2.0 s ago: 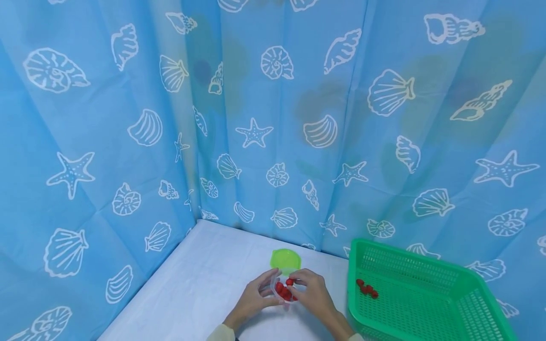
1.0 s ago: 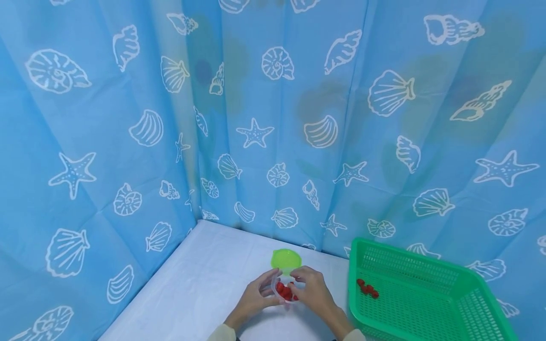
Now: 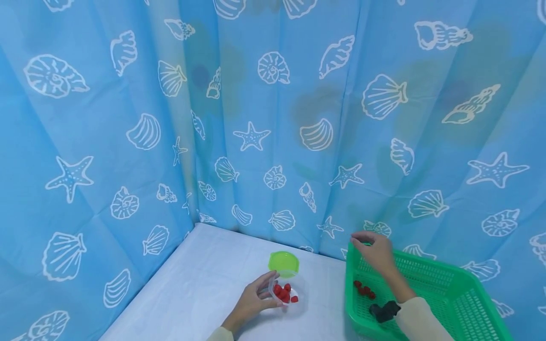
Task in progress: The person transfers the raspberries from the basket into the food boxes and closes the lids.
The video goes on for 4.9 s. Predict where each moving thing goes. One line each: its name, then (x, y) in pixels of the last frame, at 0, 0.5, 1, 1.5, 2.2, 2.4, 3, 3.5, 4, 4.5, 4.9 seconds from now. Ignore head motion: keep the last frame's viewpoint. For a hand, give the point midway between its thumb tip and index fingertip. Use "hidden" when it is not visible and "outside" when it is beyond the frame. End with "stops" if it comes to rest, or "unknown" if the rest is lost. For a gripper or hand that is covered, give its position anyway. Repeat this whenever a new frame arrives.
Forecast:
red raspberry: (357, 284) (357, 284) (357, 284) (357, 283) (357, 282) (358, 278) (357, 271) (357, 265) (355, 250) (334, 245) (316, 250)
right hand: (352, 235) (362, 260) (361, 272) (355, 275) (357, 272) (357, 268) (355, 267) (356, 259) (353, 244) (334, 242) (317, 249)

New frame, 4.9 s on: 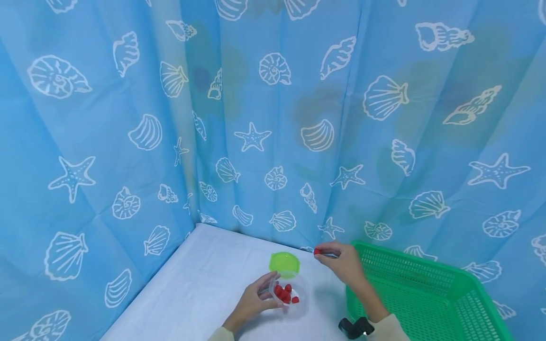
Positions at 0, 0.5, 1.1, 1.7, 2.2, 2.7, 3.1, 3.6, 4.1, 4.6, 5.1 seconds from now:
red raspberry: (317, 251) (300, 267) (288, 285) (287, 283) (286, 281) (286, 283) (284, 286) hidden hidden hidden hidden
right hand: (318, 249) (301, 263) (290, 279) (287, 277) (286, 276) (287, 277) (291, 270) (332, 241) (364, 243) (382, 274) (373, 286)

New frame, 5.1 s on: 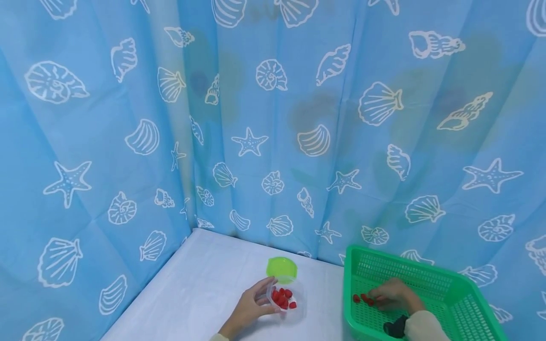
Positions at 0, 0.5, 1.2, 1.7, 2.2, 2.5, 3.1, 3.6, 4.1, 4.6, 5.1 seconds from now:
red raspberry: (370, 301) (370, 301) (374, 296) (369, 271) (362, 256) (355, 249) (321, 256) (295, 273) (285, 285) stops
right hand: (370, 290) (372, 294) (370, 286) (369, 261) (362, 249) (354, 244) (320, 252) (296, 268) (286, 279) (284, 280) (282, 281)

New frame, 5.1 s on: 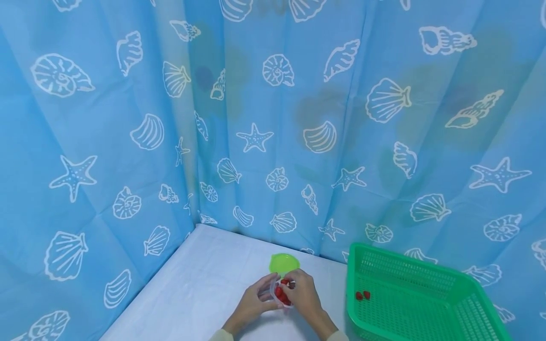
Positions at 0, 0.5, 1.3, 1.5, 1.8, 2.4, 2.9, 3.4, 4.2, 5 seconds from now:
red raspberry: (367, 295) (367, 295) (367, 295) (367, 295) (367, 295) (367, 296) (368, 296) (369, 289) (364, 263) (344, 254)
right hand: (285, 278) (306, 252) (364, 245) (369, 262) (373, 279) (370, 289) (370, 289) (371, 285) (362, 259) (344, 249)

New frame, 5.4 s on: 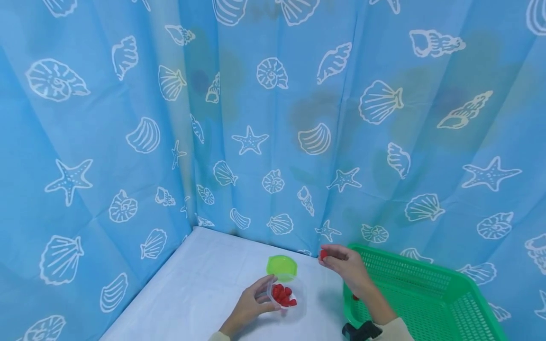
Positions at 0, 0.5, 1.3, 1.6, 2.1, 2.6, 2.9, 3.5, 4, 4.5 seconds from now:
red raspberry: (323, 254) (307, 263) (286, 286) (285, 290) (285, 292) (286, 293) (288, 291) hidden hidden hidden
right hand: (324, 249) (307, 259) (287, 280) (285, 285) (284, 289) (285, 288) (301, 266) (351, 242) (358, 268) (356, 286)

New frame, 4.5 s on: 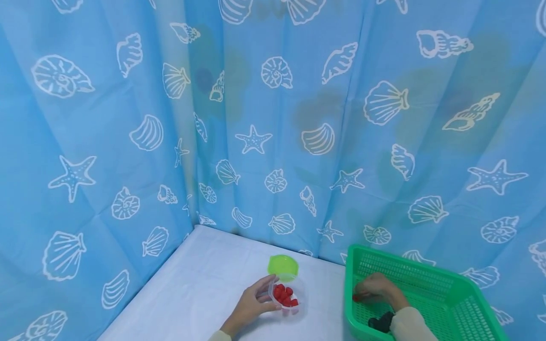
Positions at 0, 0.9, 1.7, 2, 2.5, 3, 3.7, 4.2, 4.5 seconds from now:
red raspberry: (357, 297) (357, 289) (362, 263) (357, 255) (327, 251) (305, 267) (293, 286) (290, 291) (290, 292)
right hand: (358, 288) (357, 281) (362, 253) (356, 249) (328, 248) (306, 264) (293, 280) (288, 287) (287, 289)

